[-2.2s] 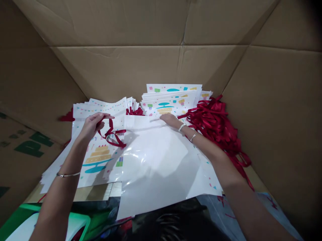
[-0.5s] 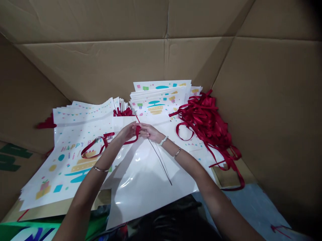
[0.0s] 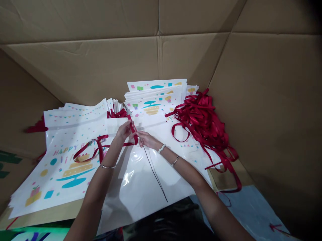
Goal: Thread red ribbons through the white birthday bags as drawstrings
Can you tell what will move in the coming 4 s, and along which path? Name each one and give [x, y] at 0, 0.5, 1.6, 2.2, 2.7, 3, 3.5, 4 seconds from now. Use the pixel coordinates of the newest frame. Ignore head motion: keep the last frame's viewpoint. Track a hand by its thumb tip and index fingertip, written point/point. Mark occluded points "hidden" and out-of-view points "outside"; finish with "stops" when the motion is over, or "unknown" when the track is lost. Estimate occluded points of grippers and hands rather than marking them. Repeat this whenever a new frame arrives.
red ribbon: [128, 144] [127, 147] [127, 149] [129, 149] [134, 151] [136, 150] [138, 147] [138, 154]
thin metal threading wire: [153, 169] [155, 166] [161, 163] [164, 162] [165, 161] [167, 161] [174, 161] [179, 149]
left hand: [133, 121]/[132, 123] [134, 127]/[133, 129] [134, 128]/[134, 128] [134, 127]/[135, 127] [137, 124]/[135, 124] [139, 124]/[138, 122] [138, 122]/[138, 121] [143, 118]/[138, 126]
right hand: [136, 133]/[133, 136] [140, 133]/[139, 133] [136, 137]/[137, 138] [140, 136]/[139, 133] [142, 133]/[139, 128] [138, 126]/[139, 127] [143, 124]/[143, 126] [141, 124]/[142, 123]

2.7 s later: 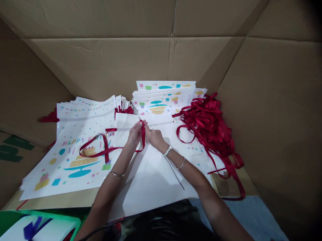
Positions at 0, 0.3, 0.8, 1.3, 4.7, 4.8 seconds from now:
white birthday bag: [152, 163] [152, 163] [152, 163] [156, 168] [116, 160] [116, 160]
red ribbon: [138, 149] [140, 147] [141, 145] [141, 150] hidden [127, 128]
thin metal threading wire: [168, 161] [170, 162] [177, 162] [183, 151] hidden [162, 132]
left hand: [143, 122]/[141, 122] [145, 123]/[144, 121] [145, 120]/[145, 120] [151, 117]/[145, 125] [153, 137]/[156, 131] [153, 138]/[156, 131]
right hand: [147, 132]/[144, 126] [145, 124]/[145, 126] [150, 123]/[149, 125] [148, 123]/[148, 122] unknown

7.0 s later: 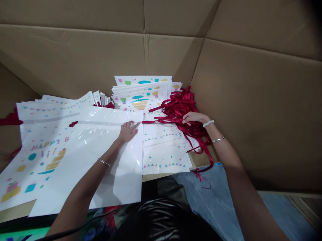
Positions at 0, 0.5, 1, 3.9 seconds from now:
white birthday bag: [96, 157] [96, 157] [95, 158] [95, 164]
left hand: [137, 129]/[139, 123] [136, 129]/[139, 123] [136, 129]/[138, 123] [133, 137]/[135, 130]

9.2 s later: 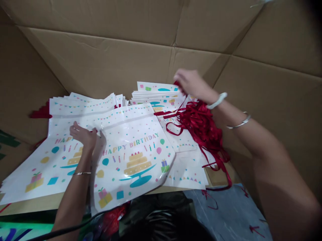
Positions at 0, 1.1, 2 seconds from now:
red ribbon: [182, 99] [166, 129] [163, 126]
left hand: [97, 128]/[81, 121] [149, 128]/[147, 131] [146, 126]/[145, 127]
right hand: [177, 79]/[176, 85] [147, 125]/[145, 128] [145, 125]/[148, 127]

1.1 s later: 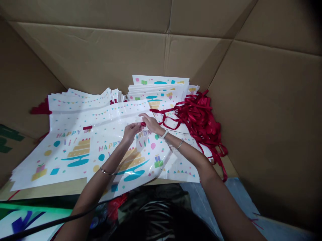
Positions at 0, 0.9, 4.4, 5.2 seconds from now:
white birthday bag: [126, 147] [126, 147] [111, 142] [111, 142]
thin metal threading wire: [165, 140] [168, 136] hidden [175, 124]
left hand: [142, 122]/[141, 126] [139, 120]/[139, 122] [155, 127]/[155, 120] [155, 127]/[155, 120]

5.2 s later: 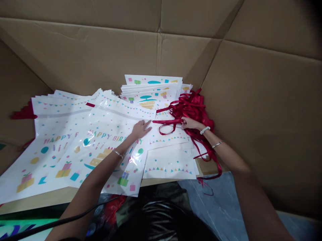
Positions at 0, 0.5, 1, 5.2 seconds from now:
white birthday bag: [106, 145] [106, 145] [109, 149] [114, 162]
left hand: [151, 127]/[150, 120] [151, 128]/[150, 120] [153, 128]/[152, 121] [156, 120]/[153, 119]
right hand: [181, 128]/[182, 124] [153, 119]/[154, 119] [157, 120]/[157, 119] unknown

